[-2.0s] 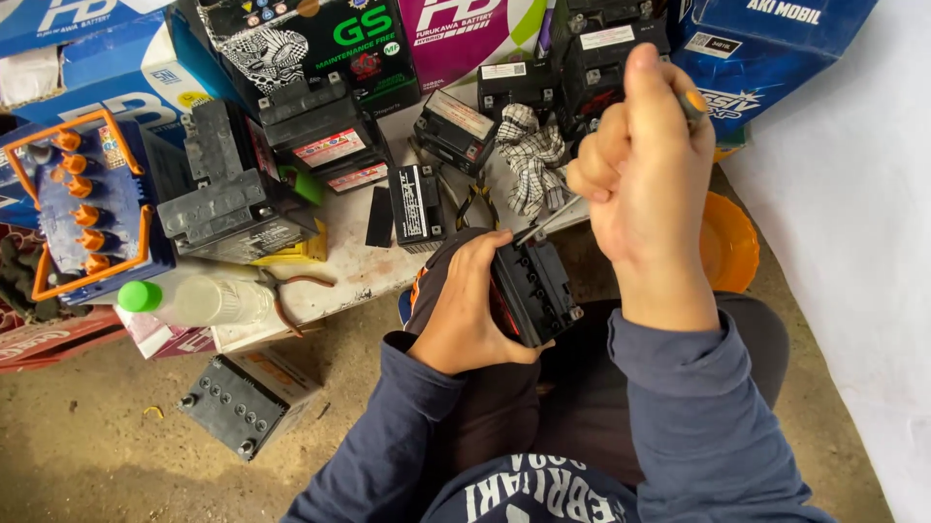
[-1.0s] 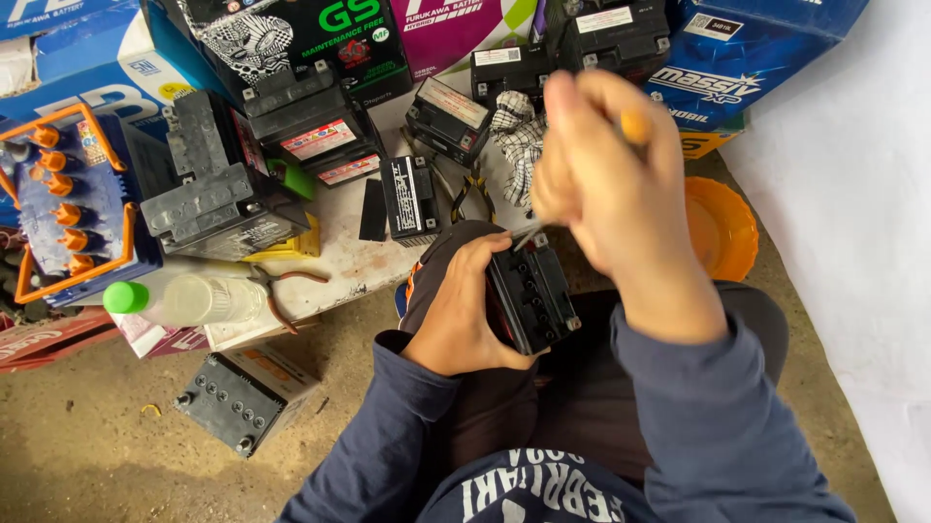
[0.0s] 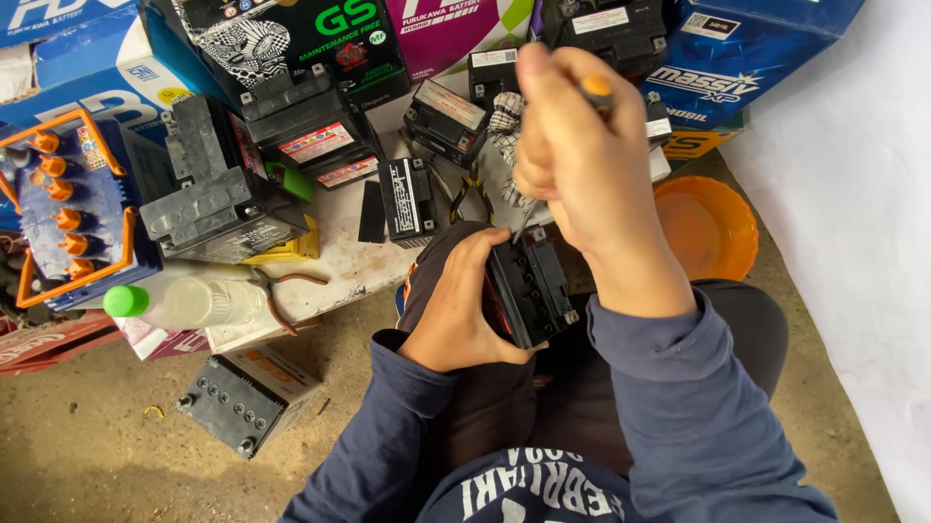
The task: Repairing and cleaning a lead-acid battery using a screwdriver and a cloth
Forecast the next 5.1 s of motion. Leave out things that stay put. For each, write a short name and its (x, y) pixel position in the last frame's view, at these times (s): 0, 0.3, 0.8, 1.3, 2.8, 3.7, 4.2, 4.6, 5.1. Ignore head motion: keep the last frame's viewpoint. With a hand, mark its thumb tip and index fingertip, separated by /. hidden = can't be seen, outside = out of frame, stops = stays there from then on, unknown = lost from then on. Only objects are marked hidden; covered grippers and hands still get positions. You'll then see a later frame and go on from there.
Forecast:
small black lead-acid battery: (529, 288) (533, 285) (519, 291) (522, 315) (505, 267) (506, 264) (508, 261) (521, 258) (519, 249)
screwdriver with black and orange handle: (567, 148) (624, 211) (614, 240) (634, 181) (845, 93) (688, 144) (649, 118) stops
left hand: (535, 344)/(506, 234) (536, 341)/(510, 236) (521, 350)/(501, 234) (510, 380)/(516, 249) (524, 317)/(470, 214) (536, 321)/(472, 208) (528, 317)/(478, 202) (537, 314)/(494, 201) (547, 318)/(487, 192)
right hand: (537, 68)/(554, 126) (698, 139)/(670, 190) (656, 193)/(661, 235) (728, 108)/(694, 172) outside (758, 129)/(742, 131) (706, 92)/(698, 93) (680, 96)/(684, 100) (717, 110)/(723, 112)

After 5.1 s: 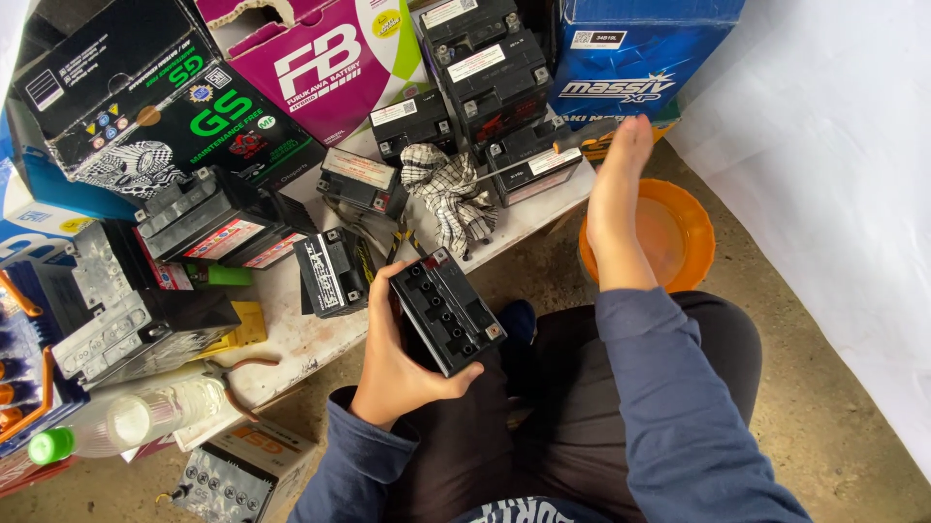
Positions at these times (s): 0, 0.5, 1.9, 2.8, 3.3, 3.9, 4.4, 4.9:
small black lead-acid battery: (444, 312) (653, 274) (674, 241) (738, 239) (725, 233) (717, 247) (600, 247) (444, 311)
left hand: (485, 379)/(402, 260) (652, 235)/(652, 250) (596, 207)/(584, 193) (715, 301)/(714, 168) (711, 307)/(723, 169) (697, 318)/(717, 186) (571, 233)/(588, 182) (354, 277)/(457, 271)
right hand: (628, 123)/(643, 118) (587, 297)/(700, 260) (665, 243)/(710, 222) outside/(877, 176) outside/(919, 190) outside/(877, 178) (775, 235)/(728, 182) (460, 352)/(477, 254)

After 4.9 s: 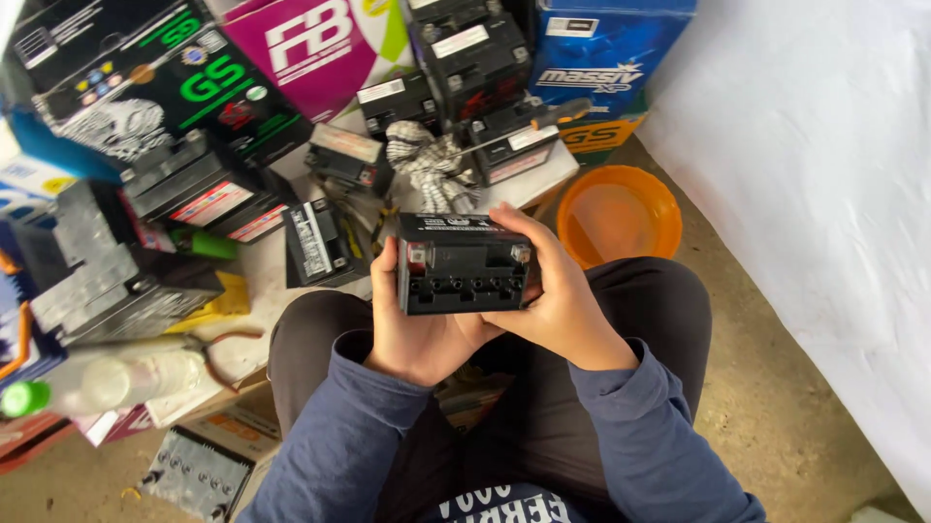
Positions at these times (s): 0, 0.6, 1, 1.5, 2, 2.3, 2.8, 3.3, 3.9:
small black lead-acid battery: (463, 266) (429, 290) (368, 248) (369, 218) stops
small black rubber cell cap: hidden hidden hidden hidden (535, 210) (531, 206) (413, 214) (383, 205) (386, 208)
left hand: (375, 224)/(480, 226) (372, 288)/(373, 251) (391, 288)/(330, 221) (388, 257)/(332, 202) (387, 260)/(315, 197) (385, 261)/(311, 201) (386, 258)/(307, 201) (378, 255)/(309, 202) (377, 255)/(311, 203)
right hand: (473, 311)/(501, 212) (441, 325)/(436, 241) (394, 284)/(378, 205) (389, 249)/(385, 170) (536, 224)/(541, 208) (532, 216)/(535, 206) (424, 221)/(416, 204) (391, 202)/(381, 200) (399, 212)/(380, 200)

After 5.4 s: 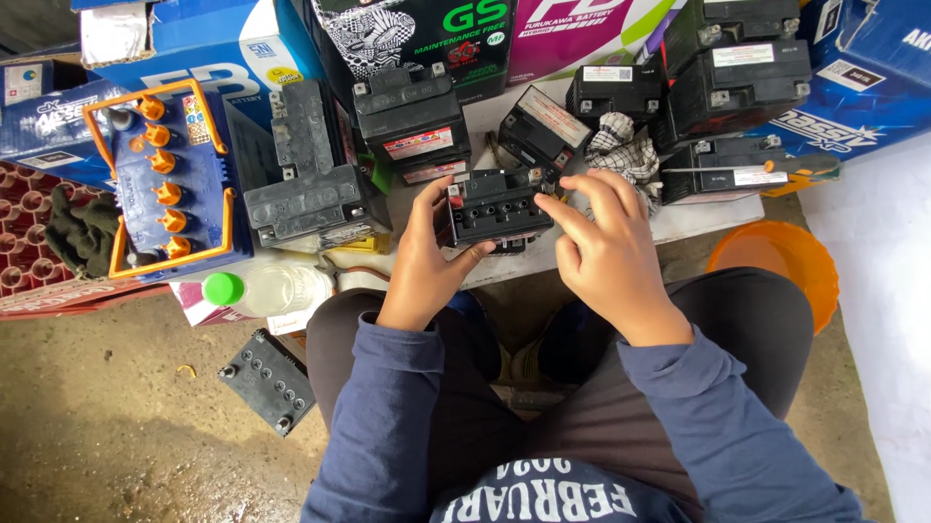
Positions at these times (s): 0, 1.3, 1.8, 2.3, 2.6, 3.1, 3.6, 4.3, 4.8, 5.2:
small black lead-acid battery: (498, 206) (487, 208) (485, 205) (481, 204) (479, 205) (478, 206) (479, 205) (475, 205) (480, 207) (484, 206)
screwdriver with black and orange handle: (764, 167) (764, 167) (764, 167) (712, 177) (684, 182) (640, 190) (623, 169) stops
black and white checkered cloth: (623, 155) (607, 126) (506, 112) (523, 125) stops
left hand: (493, 244)/(446, 176) (488, 246)/(441, 178) (477, 250)/(439, 180) (483, 247)/(435, 179) (479, 249)/(431, 180) (472, 252)/(433, 178) (479, 247)/(430, 179) (478, 247)/(427, 178) (480, 250)/(432, 178) (482, 247)/(434, 177)
right hand: (573, 220)/(535, 196) (610, 152)/(616, 121) (540, 141)/(524, 109) (668, 187)/(665, 179) (702, 187)/(702, 165) (732, 192)/(724, 181) (674, 202)/(662, 199) (607, 230)/(618, 222) (583, 244)/(585, 235) (584, 245)/(583, 235)

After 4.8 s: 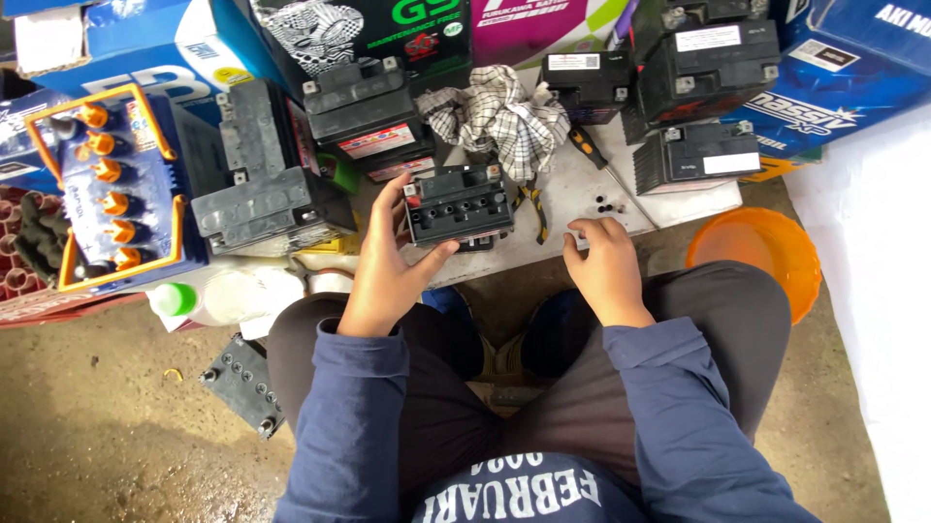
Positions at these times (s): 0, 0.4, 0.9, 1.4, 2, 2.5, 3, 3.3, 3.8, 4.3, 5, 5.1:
small black rubber cell cap: (584, 236) (586, 238) (587, 240) (577, 212) (481, 202) (481, 207) hidden hidden hidden hidden hidden hidden
small black rubber cell cap: (587, 227) (587, 227) (587, 227) (587, 227) (587, 227) (587, 227) (587, 227) (587, 227) (591, 231) (594, 230) (454, 209) (455, 211)
right hand: (569, 238)/(570, 229) (570, 239)/(569, 229) (581, 243)/(583, 235) (575, 221)/(581, 207) (487, 203)/(479, 199) (494, 210)/(482, 198) (510, 216)/(484, 199) (617, 213)/(608, 196) (582, 236)/(583, 225) (585, 227)/(585, 217) (456, 202)/(455, 192) (456, 205)/(457, 196)

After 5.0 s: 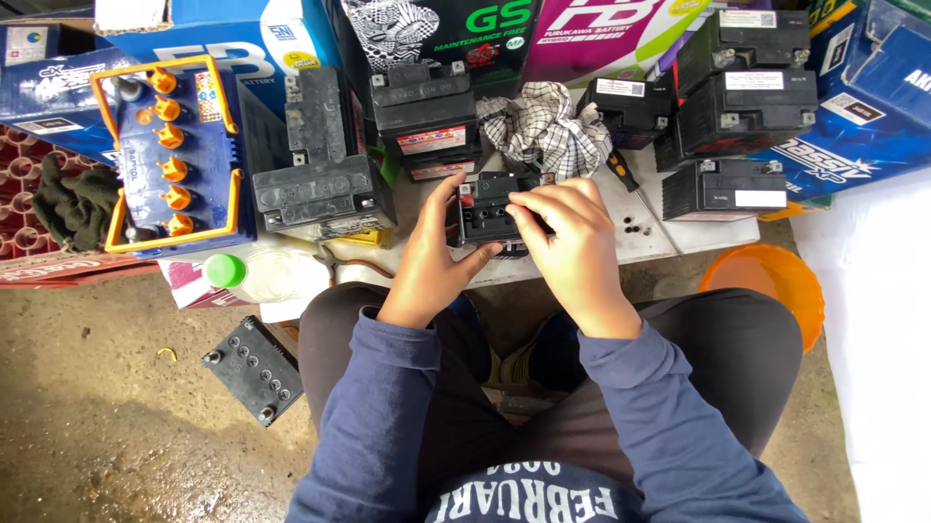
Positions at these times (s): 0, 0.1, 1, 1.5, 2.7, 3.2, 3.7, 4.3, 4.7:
black and white checkered cloth: (544, 132) (544, 132) (544, 132) (544, 132) (544, 132) (544, 132) (636, 158) (604, 220) (530, 149)
left hand: (499, 246)/(459, 172) (500, 246)/(459, 171) (501, 247)/(463, 172) (501, 246)/(462, 173) (509, 253)/(454, 165) (480, 259)/(449, 171) (492, 250)/(463, 140) (611, 257)/(594, 181) (530, 159)/(519, 121)
right hand: (508, 203)/(509, 193) (508, 206)/(511, 197) (547, 227)/(512, 208) (547, 228)/(511, 209) (591, 282)/(605, 176) (567, 173)/(602, 103) (641, 218)/(782, 105) (538, 251)/(604, 148) (535, 290)/(544, 181)

